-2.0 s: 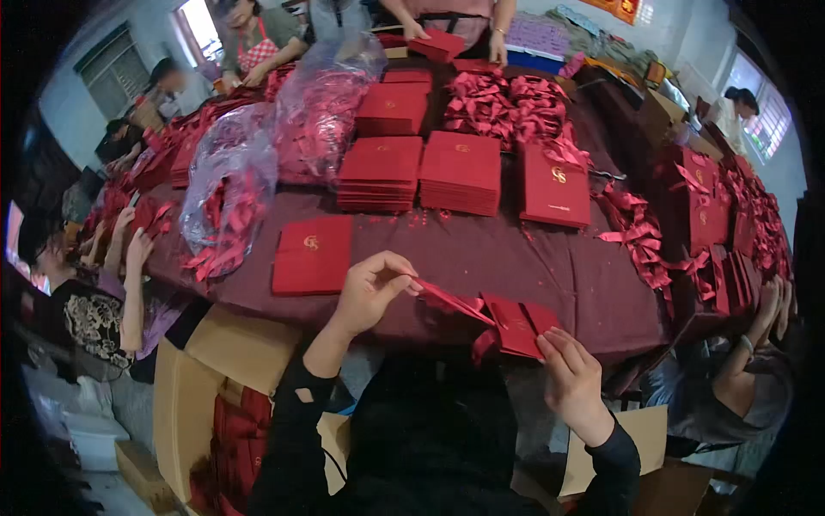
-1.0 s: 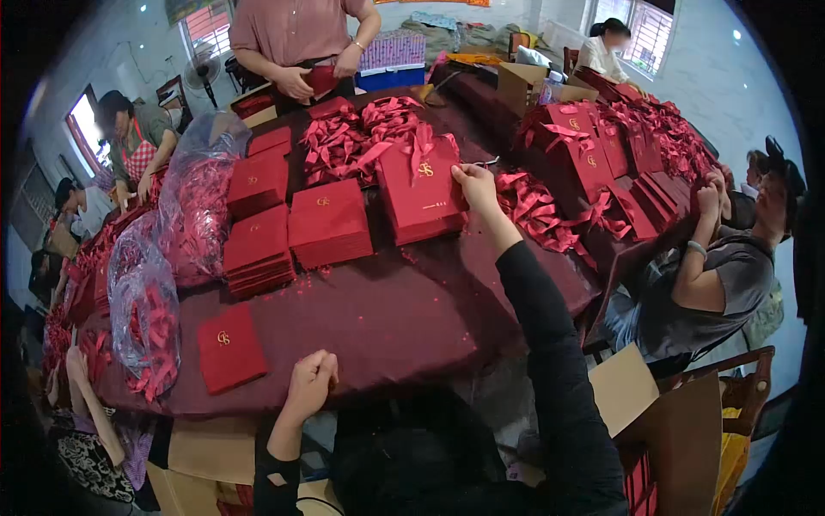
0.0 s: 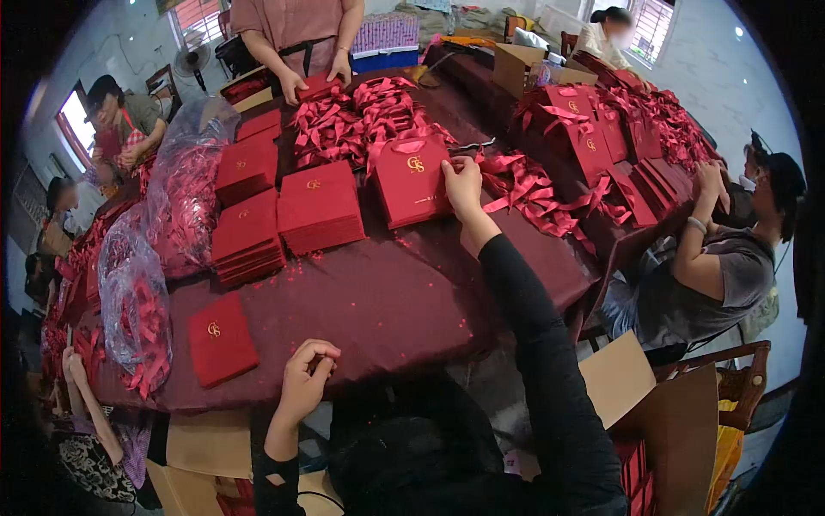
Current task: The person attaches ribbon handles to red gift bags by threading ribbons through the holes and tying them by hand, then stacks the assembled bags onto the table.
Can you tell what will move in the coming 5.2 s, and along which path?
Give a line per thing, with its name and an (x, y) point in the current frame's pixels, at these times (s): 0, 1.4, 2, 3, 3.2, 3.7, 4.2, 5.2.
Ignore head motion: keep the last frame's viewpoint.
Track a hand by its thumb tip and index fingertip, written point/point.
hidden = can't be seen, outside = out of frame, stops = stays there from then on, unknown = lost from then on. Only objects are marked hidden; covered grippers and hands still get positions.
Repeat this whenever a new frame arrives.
red gift bag with gold logo: (222, 338) (222, 338) (222, 338) (230, 341) (231, 339) (335, 330) (373, 326) (381, 352)
red satin ribbon: hidden hidden hidden hidden hidden hidden (492, 198) (382, 317)
left hand: (329, 357)/(335, 355) (396, 216)/(394, 194) (403, 264)/(391, 222) (275, 366)/(251, 330) (277, 363)/(254, 328) (389, 364)/(369, 323) (368, 310)/(340, 277) (362, 329)/(359, 316)
right hand: (442, 162)/(451, 161) (386, 169)/(390, 150) (386, 156)/(392, 133) (403, 224)/(374, 205) (400, 219)/(379, 206) (434, 199)/(437, 178) (491, 206)/(490, 201) (383, 317)/(379, 318)

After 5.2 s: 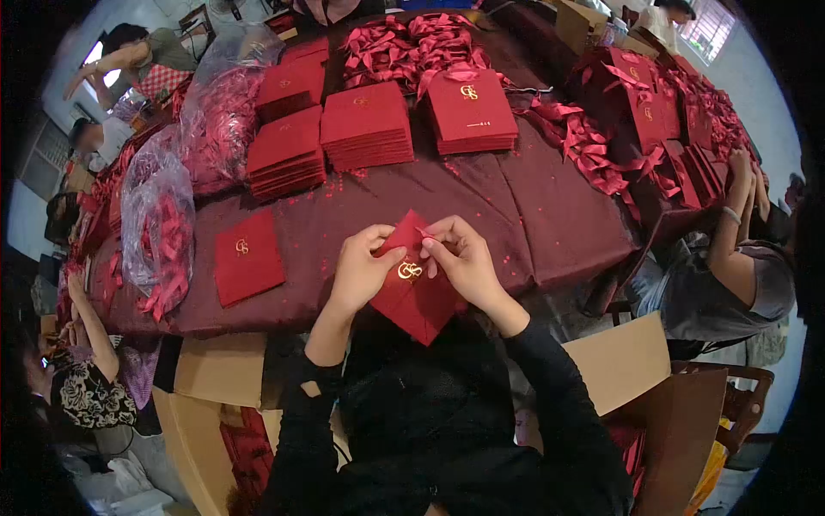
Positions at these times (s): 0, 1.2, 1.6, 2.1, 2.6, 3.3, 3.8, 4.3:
red gift bag with gold logo: (418, 280) (425, 283) (424, 283) (442, 273) (433, 274) (438, 266) (438, 250) (436, 250)
red satin ribbon: (427, 239) (452, 264) (417, 226) (431, 225) (412, 231) (442, 225) (456, 262) (439, 235)
left hand: (402, 250)/(401, 237) (401, 249)/(395, 230) (394, 231)/(404, 226) (411, 231)/(421, 226) (355, 204)/(358, 208) (403, 280)/(379, 254) (393, 266)/(383, 250) (387, 260)/(390, 243)
right hand: (429, 239)/(424, 240) (416, 236)/(420, 234) (408, 237)/(417, 237) (425, 224)/(431, 230) (421, 243)/(426, 237) (437, 225)/(438, 211) (486, 318)/(473, 334) (414, 246)/(408, 246)

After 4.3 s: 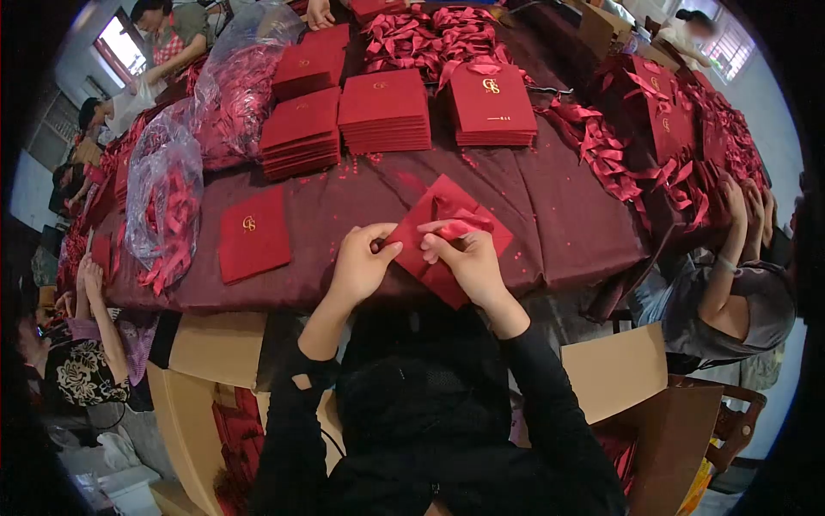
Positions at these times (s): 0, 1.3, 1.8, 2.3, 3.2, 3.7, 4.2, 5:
red gift bag with gold logo: (449, 240) (452, 241) (456, 237) (456, 237) (464, 247) (465, 243) (453, 232) (421, 223)
red satin ribbon: (454, 224) (447, 207) (464, 215) (453, 227) (430, 222) (428, 216) (427, 206) (368, 166)
left hand: (398, 246)/(402, 229) (405, 254)/(405, 232) (408, 248)/(419, 235) (399, 242)/(402, 234) (408, 201)/(422, 180) (408, 180)/(405, 180) (470, 280)/(484, 258) (430, 209)/(400, 175)
right hand: (428, 233)/(422, 233) (414, 236)/(418, 246) (428, 241)/(433, 241) (419, 283)/(445, 239) (438, 258)/(433, 233) (434, 244)/(439, 228) (468, 273)/(468, 242) (588, 151)/(584, 147)

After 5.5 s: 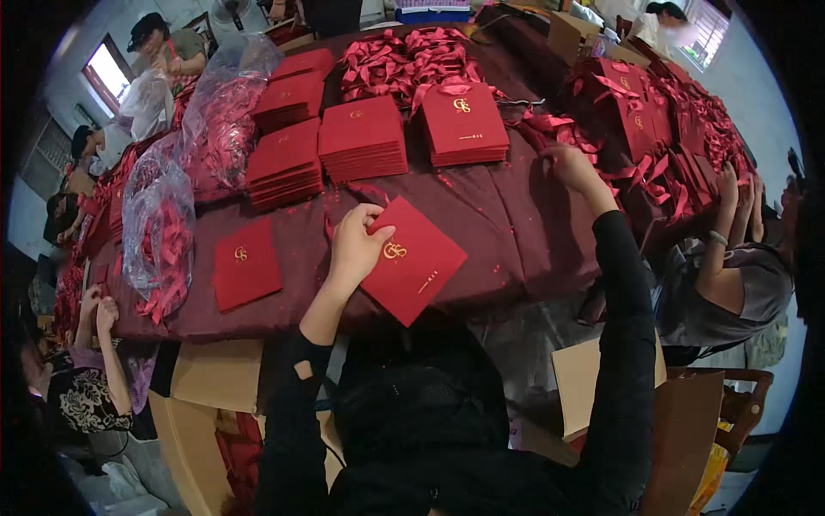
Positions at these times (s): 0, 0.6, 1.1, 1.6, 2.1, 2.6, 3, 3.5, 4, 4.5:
red gift bag with gold logo: (406, 259) (403, 265) (406, 266) (406, 268) (405, 270) (415, 277) (420, 277) stops
red satin ribbon: (361, 193) (355, 202) (355, 200) (355, 203) (358, 205) (351, 213) stops
red satin ribbon: (548, 144) (556, 140) (584, 117) (462, 292) (419, 249) (398, 225) (397, 235) (404, 241) (403, 236) (396, 232)
left hand: (384, 227)/(375, 210) (379, 233)/(381, 227) (378, 231)/(378, 227) (374, 231)/(375, 226) (378, 234)/(378, 227) (380, 237)/(381, 229) stops
right hand: (557, 162)/(546, 152) (563, 164)/(555, 159) (598, 112)/(590, 102) (424, 227)/(404, 209) (394, 231)/(400, 233) (394, 235)/(402, 235) (397, 230)/(402, 230) (404, 236)/(407, 233) stops

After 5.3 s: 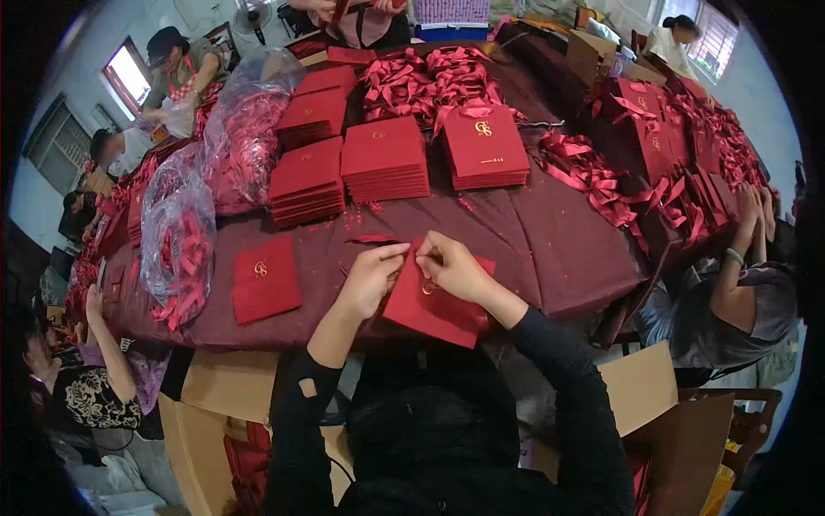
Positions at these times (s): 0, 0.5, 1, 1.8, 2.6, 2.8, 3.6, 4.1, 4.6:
red satin ribbon: (371, 240) (368, 291) (381, 298) (384, 303) (373, 296) (370, 294) (354, 290) (358, 267) (358, 274)
red satin ribbon: (420, 255) (438, 263) (433, 262) (434, 265) (439, 264) (426, 261) (471, 291) (464, 306) (462, 262)
left hand: (398, 254)/(408, 246) (354, 219)/(357, 219) (402, 263)/(406, 260) (403, 267)/(409, 256) (405, 258)/(405, 257) (378, 239)/(375, 237) (417, 311)/(394, 286) (413, 299)/(392, 279) (402, 296)/(400, 286)
right hand: (419, 262)/(424, 260) (425, 274)/(430, 262) (421, 265)/(429, 262) (420, 265)/(424, 266) (427, 268)/(436, 259) (425, 271)/(436, 261) (435, 262)/(442, 250) (489, 369)/(486, 385) (420, 283)/(425, 282)

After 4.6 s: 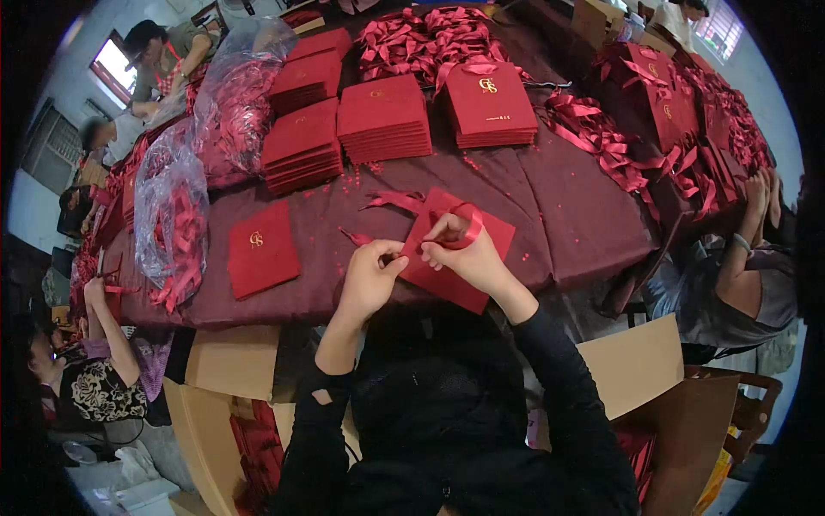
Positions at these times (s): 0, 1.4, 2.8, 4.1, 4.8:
red gift bag with gold logo: (455, 250) (453, 240) (504, 137) (483, 96) (490, 91)
red satin ribbon: (469, 223) (448, 222) (438, 126) (475, 64) (485, 61)
left hand: (405, 261)/(403, 250) (401, 258)/(408, 253) (319, 187)/(308, 161) (464, 95)/(445, 82) (493, 112)/(463, 76)
right hand: (425, 246)/(429, 244) (428, 259)/(424, 253) (533, 132)/(543, 120) (514, 91)/(520, 96) (536, 87)/(535, 84)

